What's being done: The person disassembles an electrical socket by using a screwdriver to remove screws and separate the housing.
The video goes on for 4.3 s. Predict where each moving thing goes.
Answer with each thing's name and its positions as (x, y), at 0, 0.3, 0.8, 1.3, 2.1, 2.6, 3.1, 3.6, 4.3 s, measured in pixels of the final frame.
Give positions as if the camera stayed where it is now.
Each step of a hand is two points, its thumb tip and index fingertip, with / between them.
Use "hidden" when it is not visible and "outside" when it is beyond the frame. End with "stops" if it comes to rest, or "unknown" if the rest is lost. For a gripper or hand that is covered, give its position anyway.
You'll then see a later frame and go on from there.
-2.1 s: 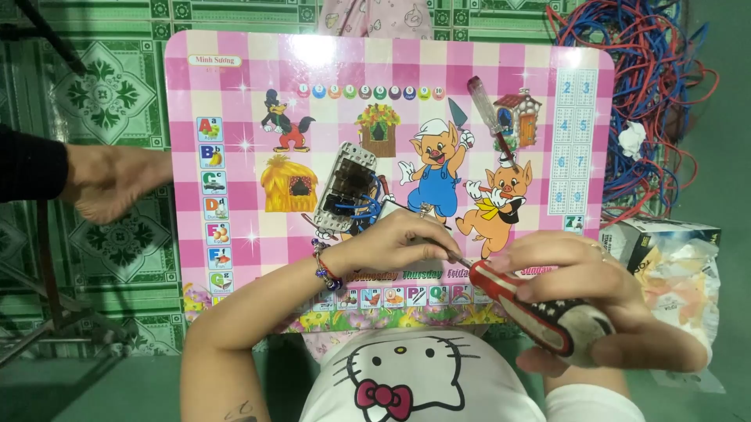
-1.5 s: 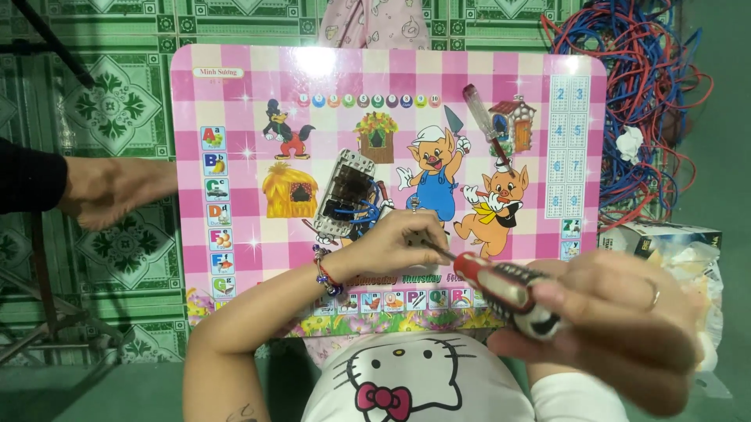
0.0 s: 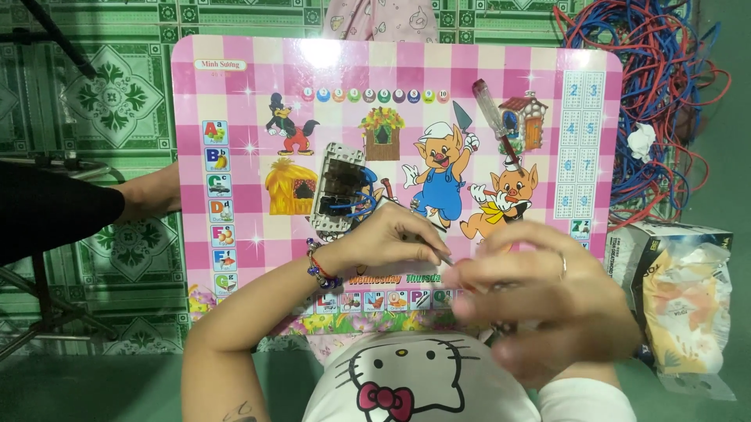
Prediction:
flag-pattern handled screwdriver: (481, 285) (498, 286) (503, 261) (495, 292) (497, 285) (504, 292) (484, 293) (488, 284) (476, 322)
white socket with black base: (413, 256) (416, 258) (422, 254) (403, 226) (392, 214) (392, 212) (392, 213) (404, 230) (395, 218)
left hand: (440, 261)/(447, 252) (439, 261)/(443, 253) (439, 246)/(449, 245) (437, 253)/(446, 254) (441, 260)/(446, 254) (440, 258)/(446, 254) (437, 254)/(445, 256) (441, 261)/(434, 249) (436, 266)/(443, 260)
right hand: (488, 352)/(497, 356) (477, 327)/(525, 271) (502, 275)/(554, 286) (482, 334)/(537, 342) (474, 324)/(527, 308) (483, 348)/(526, 325) (507, 356)/(516, 334) (469, 322)/(505, 314) (452, 382)/(447, 371)

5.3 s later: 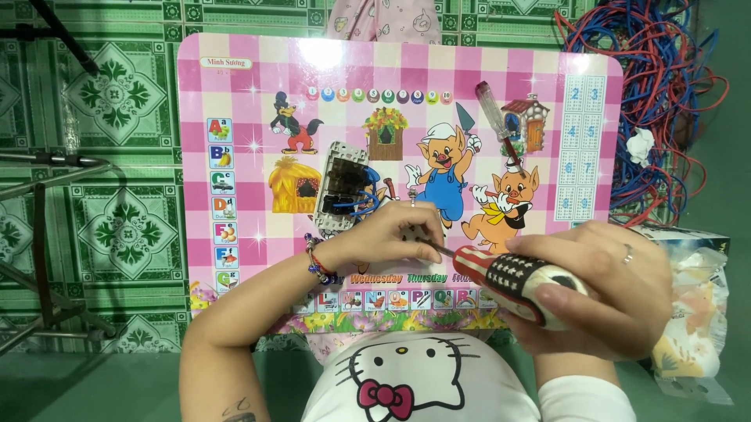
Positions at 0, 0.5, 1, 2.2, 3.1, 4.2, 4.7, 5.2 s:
flag-pattern handled screwdriver: (499, 275) (538, 275) (519, 272) (623, 225) (452, 137) (440, 136) stops
clear tester screwdriver with red cap: (499, 122) (499, 122) (499, 122) (499, 122) (499, 122) (593, 133) (450, 237) (503, 222)
open socket plate with blue wires: (344, 186) (344, 186) (344, 186) (344, 186) (344, 186) (343, 192) (368, 235) (385, 245)
white socket with black base: (411, 234) (419, 246) (418, 246) (412, 225) (407, 232) (404, 241) (395, 299) (392, 311)
left hand: (439, 262)/(438, 250) (432, 231)/(454, 236) (431, 227)/(453, 237) (430, 230)/(456, 204) (274, 168)/(253, 140) (346, 233)/(340, 160) (382, 274)/(376, 189) (394, 287)/(398, 214)
right hand: (500, 313)/(538, 290) (527, 318)/(548, 272) (497, 296)/(560, 290) outside/(707, 196) (486, 160)/(500, 141) (576, 128)/(595, 124) (442, 257)/(445, 247) (499, 244)/(491, 225)

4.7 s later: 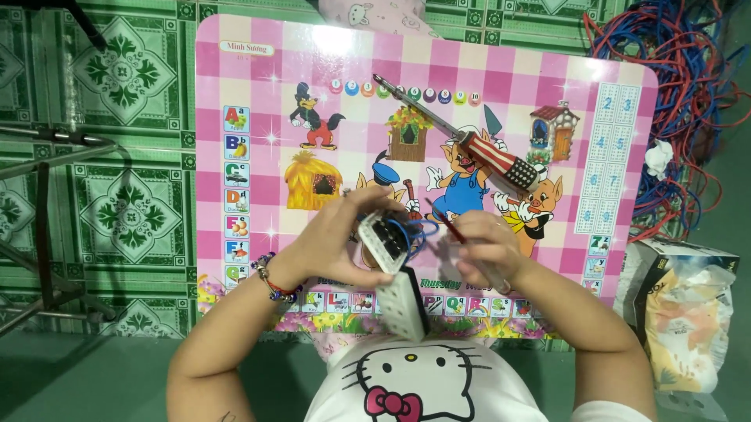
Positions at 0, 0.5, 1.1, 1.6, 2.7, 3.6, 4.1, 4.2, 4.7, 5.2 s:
clear tester screwdriver with red cap: (472, 249) (545, 245) (456, 241) (477, 261) (553, 220) (521, 215) (530, 213) (531, 211) (530, 209) (531, 216)
open socket plate with blue wires: (384, 239) (400, 251) (405, 274) (404, 272) (433, 219) stops
white socket with black base: (404, 304) (399, 315) (401, 329) (398, 329) (416, 296) stops
left hand: (394, 280)/(393, 192) (406, 294)/(413, 218) (411, 314)/(424, 243) (409, 315)/(420, 241) (433, 250)/(453, 197) (423, 258)/(437, 200) (421, 257)/(434, 198) (421, 257)/(436, 200) (423, 257)/(438, 200) (427, 248)/(443, 200)
right hand: (452, 262)/(457, 253) (517, 257)/(509, 236) (423, 252)/(437, 254) (436, 266)/(446, 270) (482, 226)/(497, 217) (461, 216)/(475, 213) (472, 219)/(483, 212) (472, 218)/(483, 211) (478, 219)/(486, 210) (481, 231)/(488, 220)

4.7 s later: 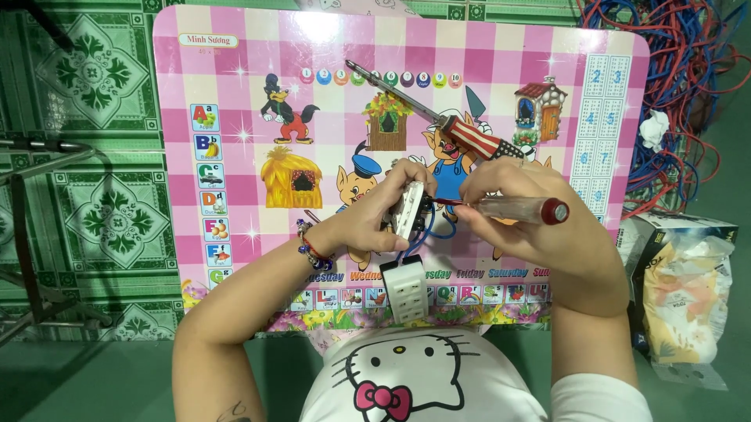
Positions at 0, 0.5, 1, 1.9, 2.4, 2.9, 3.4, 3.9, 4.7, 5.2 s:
clear tester screwdriver with red cap: (502, 207) (507, 215) (505, 229) (494, 225) (505, 204) (491, 214) (489, 221) (508, 209) (508, 208) (508, 198)
right hand: (461, 210)/(469, 201) (464, 223)/(472, 211) (472, 228)/(460, 226) (454, 223)/(461, 216) (464, 207)/(462, 205) (461, 219)/(447, 211) (451, 221)/(455, 217) (474, 215)/(454, 213) (467, 207)/(475, 188) (468, 202)/(464, 199)

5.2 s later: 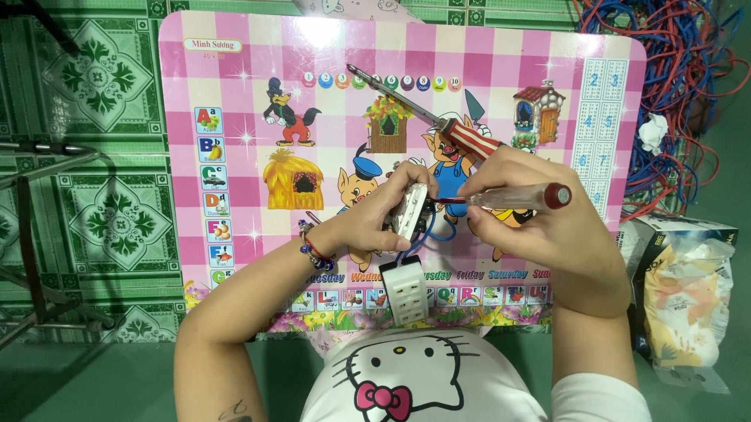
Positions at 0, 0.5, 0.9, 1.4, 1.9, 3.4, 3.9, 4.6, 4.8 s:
clear tester screwdriver with red cap: (505, 198) (500, 196) (510, 205) (513, 220) (489, 208) (501, 219) (505, 224) (508, 198) (503, 195)
right hand: (466, 203)/(462, 200) (454, 211)/(453, 179) (468, 214)/(469, 207) (454, 201)/(444, 225) (448, 199)/(463, 193) (446, 198)/(470, 208) (457, 222)/(467, 206) (455, 197)/(482, 216) (451, 192)/(487, 213)

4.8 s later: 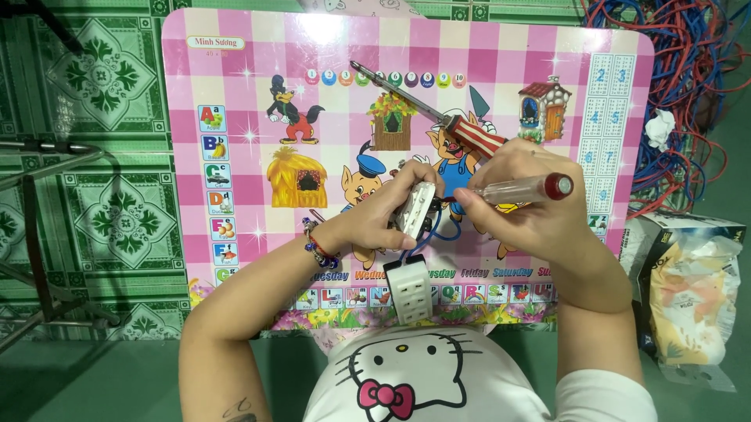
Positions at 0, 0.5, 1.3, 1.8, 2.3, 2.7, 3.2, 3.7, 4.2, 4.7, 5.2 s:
clear tester screwdriver with red cap: (510, 191) (507, 197) (520, 212) (515, 203) (521, 197) (521, 191) (526, 199) (522, 194) (457, 194) (450, 202) (448, 193)
right hand: (457, 189)/(494, 210) (456, 194)/(480, 201) (469, 212)/(472, 219) (471, 212)/(472, 206) (469, 202)/(457, 205) (480, 194)/(492, 184) (493, 205)/(479, 201) (497, 178)/(496, 186) (450, 201)/(449, 196) (449, 208)/(445, 193) (459, 202)/(446, 191)

